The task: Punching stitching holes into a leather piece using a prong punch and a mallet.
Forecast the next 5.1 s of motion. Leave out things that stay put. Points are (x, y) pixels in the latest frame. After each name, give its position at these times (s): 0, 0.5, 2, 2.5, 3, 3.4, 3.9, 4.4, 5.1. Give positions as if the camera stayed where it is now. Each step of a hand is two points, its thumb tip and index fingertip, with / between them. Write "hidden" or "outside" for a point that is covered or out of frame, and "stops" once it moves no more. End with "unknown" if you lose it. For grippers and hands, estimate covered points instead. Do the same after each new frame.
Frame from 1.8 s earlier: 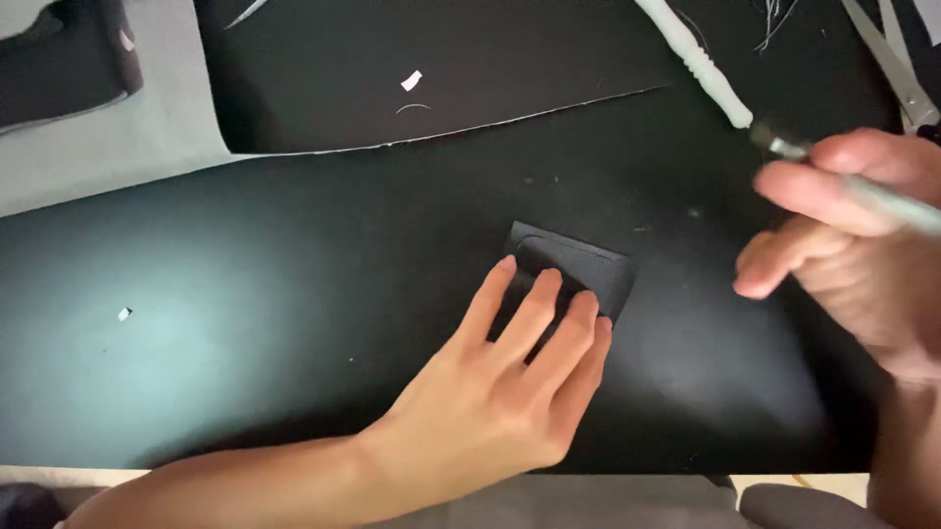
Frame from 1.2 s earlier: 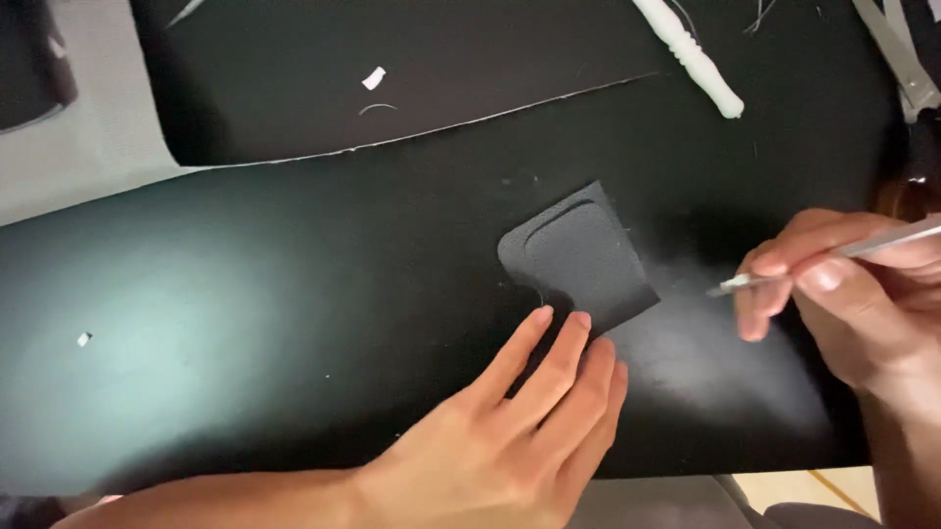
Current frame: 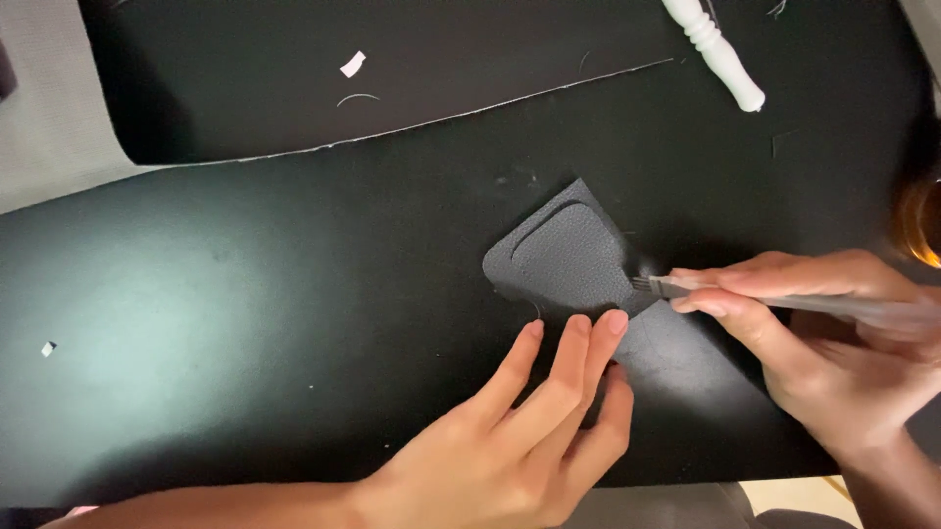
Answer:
metal prong punch: (801, 301) (798, 307) (795, 306) (798, 321) (776, 332) (785, 314) (774, 345) (792, 308) (795, 305)
left hand: (600, 422)/(605, 381) (598, 417)/(605, 381) (601, 424)/(606, 380) (599, 419)/(605, 380) (596, 408)/(589, 400) (595, 402)/(579, 400) (599, 396)/(575, 405) (596, 397)/(573, 402) (601, 401)/(576, 393)
right hand: (703, 297)/(717, 292) (685, 304)/(725, 295) (690, 297)/(692, 299) (685, 293)/(690, 300) (670, 288)/(681, 304) (660, 308)/(686, 301) (672, 305)/(674, 308) (673, 298)/(692, 294) (667, 301)/(689, 294)

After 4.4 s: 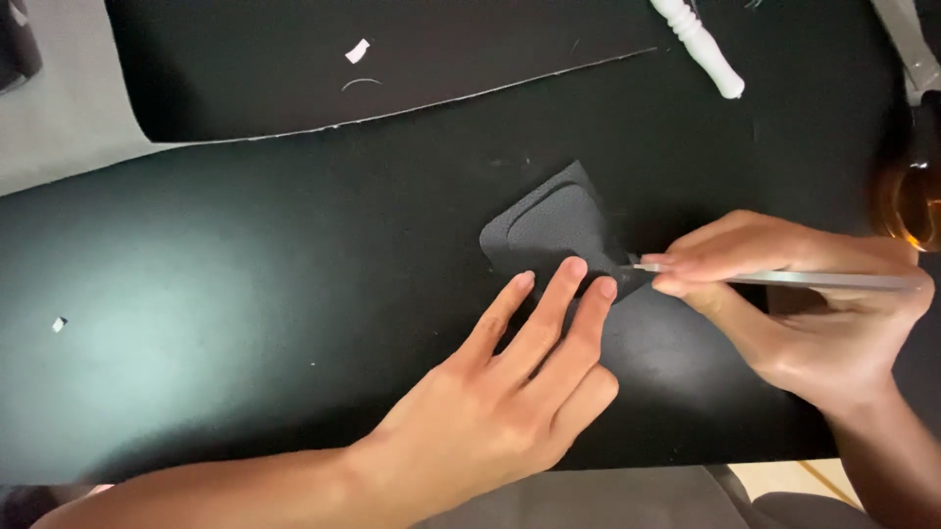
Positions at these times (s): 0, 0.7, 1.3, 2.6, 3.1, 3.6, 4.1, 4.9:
left hand: (587, 366)/(566, 374) (592, 369)/(569, 366) (591, 365)/(559, 373) (594, 368)/(560, 377) (586, 367)/(567, 366) (583, 369)/(573, 356) (581, 360)/(568, 355) (583, 358)/(565, 362)

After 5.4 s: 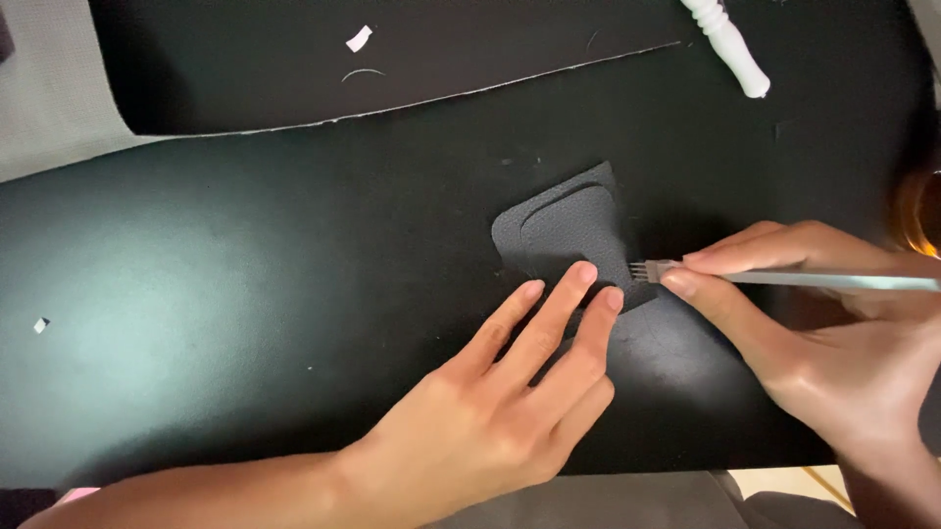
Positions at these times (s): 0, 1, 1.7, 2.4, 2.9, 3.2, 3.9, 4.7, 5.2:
metal prong punch: (787, 278) (786, 263) (787, 261) stops
left hand: (593, 373)/(581, 354) (591, 375)/(586, 348) (592, 370)/(583, 349) (590, 371)/(574, 359) (592, 372)/(575, 358) (591, 372)/(569, 369) stops

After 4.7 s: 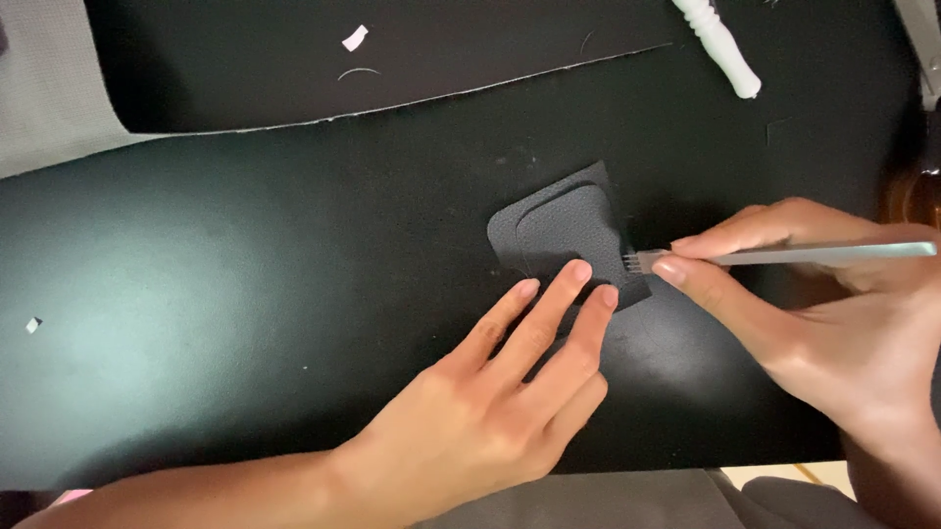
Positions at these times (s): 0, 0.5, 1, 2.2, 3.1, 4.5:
small dark layered leather piece: (568, 244) (568, 243) (568, 243) (607, 223) (632, 209) (628, 209)
metal prong punch: (779, 256) (780, 254) (779, 252) (671, 238) (725, 200) (712, 204)
left hand: (586, 368)/(563, 371) (589, 371)/(562, 372) (588, 371)/(569, 364) (562, 305)/(534, 311) (547, 308)/(571, 262) (552, 303)/(581, 257)
right hand: (664, 248)/(691, 249) (663, 247)/(688, 248) (662, 250)/(686, 247) (599, 276)/(633, 252) (615, 249)/(638, 251) (608, 242)/(646, 258)

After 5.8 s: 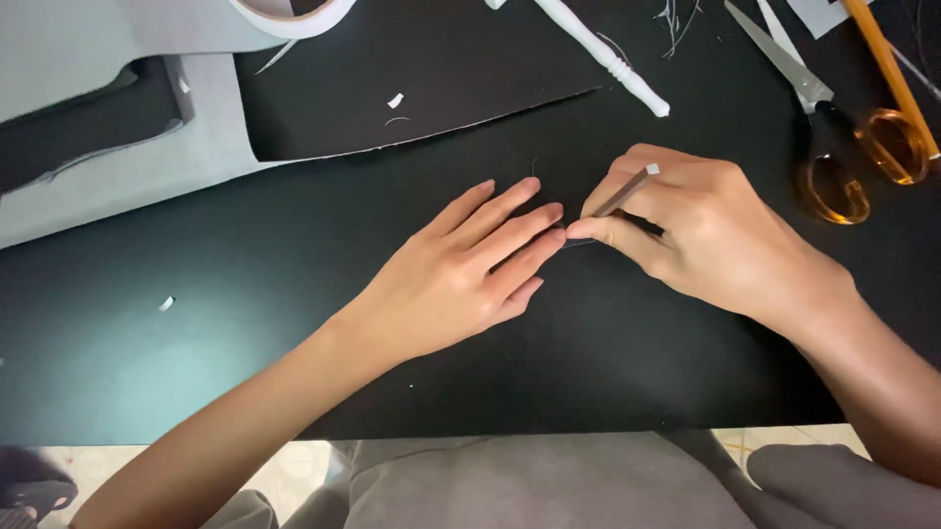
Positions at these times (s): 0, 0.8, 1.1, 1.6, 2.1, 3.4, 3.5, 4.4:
small dark layered leather piece: (573, 203) (575, 199) (575, 199) (574, 199) (575, 199) (554, 198) stops
metal prong punch: (616, 201) (627, 189) (627, 188) (619, 194) (616, 197) (617, 220) (614, 218) (594, 181)
white mallet: (587, 38) (587, 38) (587, 38) (587, 38) (587, 38) (628, 71) (640, 85) outside
left hand: (540, 269)/(557, 236) (538, 273)/(556, 239) (535, 272)/(555, 238) (534, 271)/(554, 238) (534, 269)/(555, 236) (632, 237)/(632, 216) (631, 235)/(629, 215) (618, 198)/(617, 186)
right hand: (578, 233)/(583, 230) (580, 230)/(592, 221) (583, 229)/(592, 219) (576, 228)/(608, 229) (570, 228)/(603, 227) (692, 104)/(701, 90) (695, 138)/(698, 120) outside/(910, 260)

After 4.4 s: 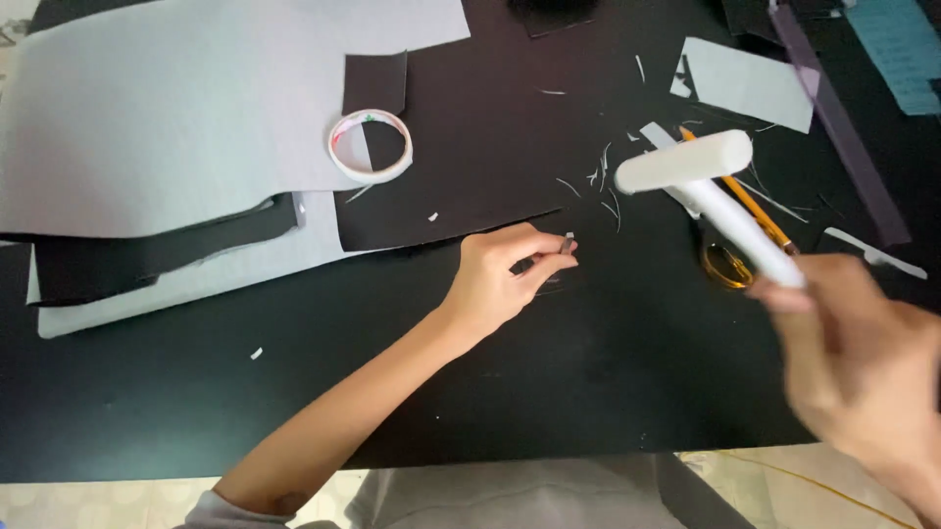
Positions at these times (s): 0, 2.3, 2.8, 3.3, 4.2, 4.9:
small dark layered leather piece: (541, 276) (541, 276) (541, 276) (541, 276) (541, 276) (552, 258)
metal prong punch: (559, 253) (556, 251) (559, 249) (560, 249) (560, 252) (578, 248)
white mallet: (743, 228) (674, 246) (670, 254) (668, 249) (509, 175) (509, 175)
left hand: (574, 263)/(572, 255) (575, 262)/(571, 252) (576, 263)/(573, 252) (578, 260)/(574, 250) (575, 260)/(566, 263) (537, 308)/(536, 289)
right hand: (760, 297)/(745, 289) (760, 324)/(765, 307) (749, 321)/(755, 311) (735, 311)/(727, 306) (563, 246)/(562, 240) (557, 274)/(566, 272)

